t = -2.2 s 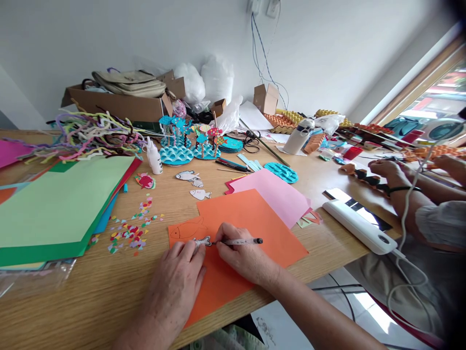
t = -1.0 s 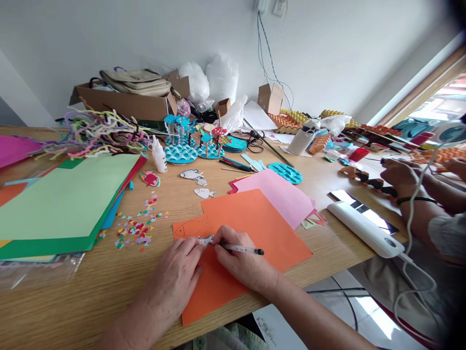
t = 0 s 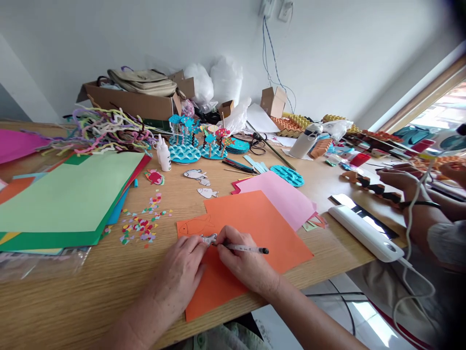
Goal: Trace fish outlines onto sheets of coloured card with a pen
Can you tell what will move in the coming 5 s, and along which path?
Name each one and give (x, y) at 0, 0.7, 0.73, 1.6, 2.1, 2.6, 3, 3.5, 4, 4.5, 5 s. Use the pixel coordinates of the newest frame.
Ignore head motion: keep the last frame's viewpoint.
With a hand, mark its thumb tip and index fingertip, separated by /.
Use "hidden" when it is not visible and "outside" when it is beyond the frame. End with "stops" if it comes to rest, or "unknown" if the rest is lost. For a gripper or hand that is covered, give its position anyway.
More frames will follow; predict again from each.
clear pen with black ends: (242, 248) (239, 246) (239, 246) (232, 256) (234, 250) stops
right hand: (224, 248)/(221, 249) (224, 246)/(219, 246) (224, 246)/(219, 246) (216, 256)/(210, 256) (217, 253)/(215, 254) (216, 255)/(213, 255) (217, 255)/(211, 255) (217, 256)/(212, 256) (220, 257)/(214, 258) (216, 255)/(211, 256) (220, 258)/(214, 257)

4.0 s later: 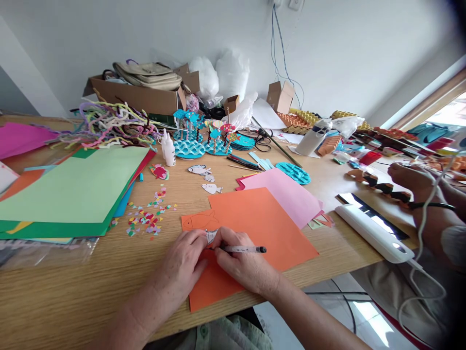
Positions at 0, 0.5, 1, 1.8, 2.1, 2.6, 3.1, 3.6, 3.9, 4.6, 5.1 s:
clear pen with black ends: (239, 249) (236, 247) (238, 247) (235, 247) (241, 240) (235, 245) (234, 248) (233, 248) (235, 246) (236, 247) (250, 238)
left hand: (197, 256)/(212, 248) (195, 257)/(211, 247) (197, 256)/(212, 246) (198, 256)/(211, 249) (195, 258)/(209, 250) (197, 257)/(209, 250) (196, 256)/(210, 249) (196, 256)/(208, 249) (197, 258)/(209, 246) (196, 255)/(211, 245) (199, 238)/(209, 249)
right hand: (224, 252)/(219, 253) (220, 250)/(215, 250) (224, 252)/(219, 252) (220, 253)/(215, 252) (225, 248)/(219, 249) (223, 252)/(216, 252) (219, 252)/(213, 253) (218, 252)/(212, 253) (222, 252)/(216, 252) (217, 235)/(212, 236) (225, 236)/(221, 239)

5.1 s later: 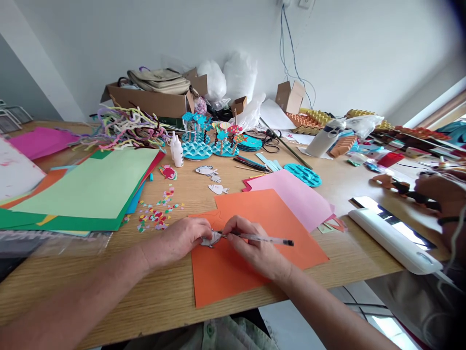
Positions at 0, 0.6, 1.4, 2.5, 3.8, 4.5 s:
clear pen with black ends: (256, 238) (237, 238) (240, 238) (239, 245) (263, 244) (232, 255)
white paper fish template: (210, 239) (207, 240) (208, 240) (211, 237) (199, 174) (199, 174)
left hand: (205, 237)/(214, 248) (206, 237)/(213, 248) (204, 239)/(213, 245) (200, 242)/(210, 238) (188, 248)/(190, 259) (188, 254)/(196, 261)
right hand: (230, 236)/(227, 238) (223, 247)/(216, 247) (223, 245)/(218, 246) (235, 236)/(223, 231) (237, 239)/(236, 240) (217, 243)/(211, 244)

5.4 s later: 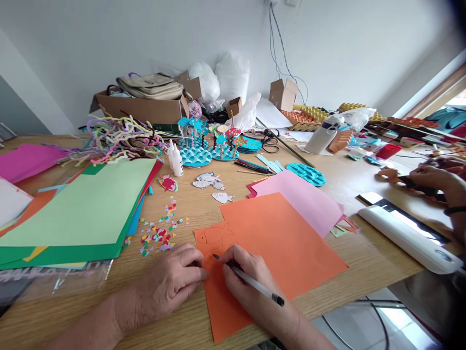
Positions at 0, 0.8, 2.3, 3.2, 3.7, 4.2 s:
right hand: (230, 266)/(223, 268) (229, 264)/(224, 267) (229, 265)/(225, 268) (234, 275)/(228, 277) stops

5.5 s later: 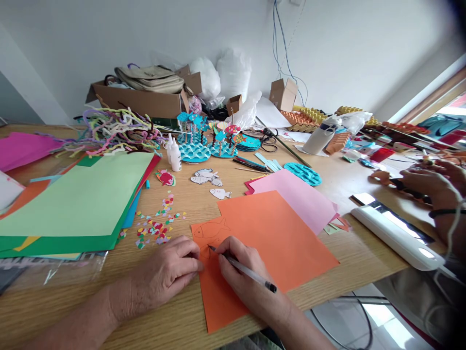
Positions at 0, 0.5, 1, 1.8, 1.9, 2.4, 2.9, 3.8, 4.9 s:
right hand: (224, 258)/(219, 260) (227, 261)/(223, 263) (231, 266)/(225, 268) (228, 262)/(226, 266) (226, 263)/(223, 267) (225, 265)/(219, 266) stops

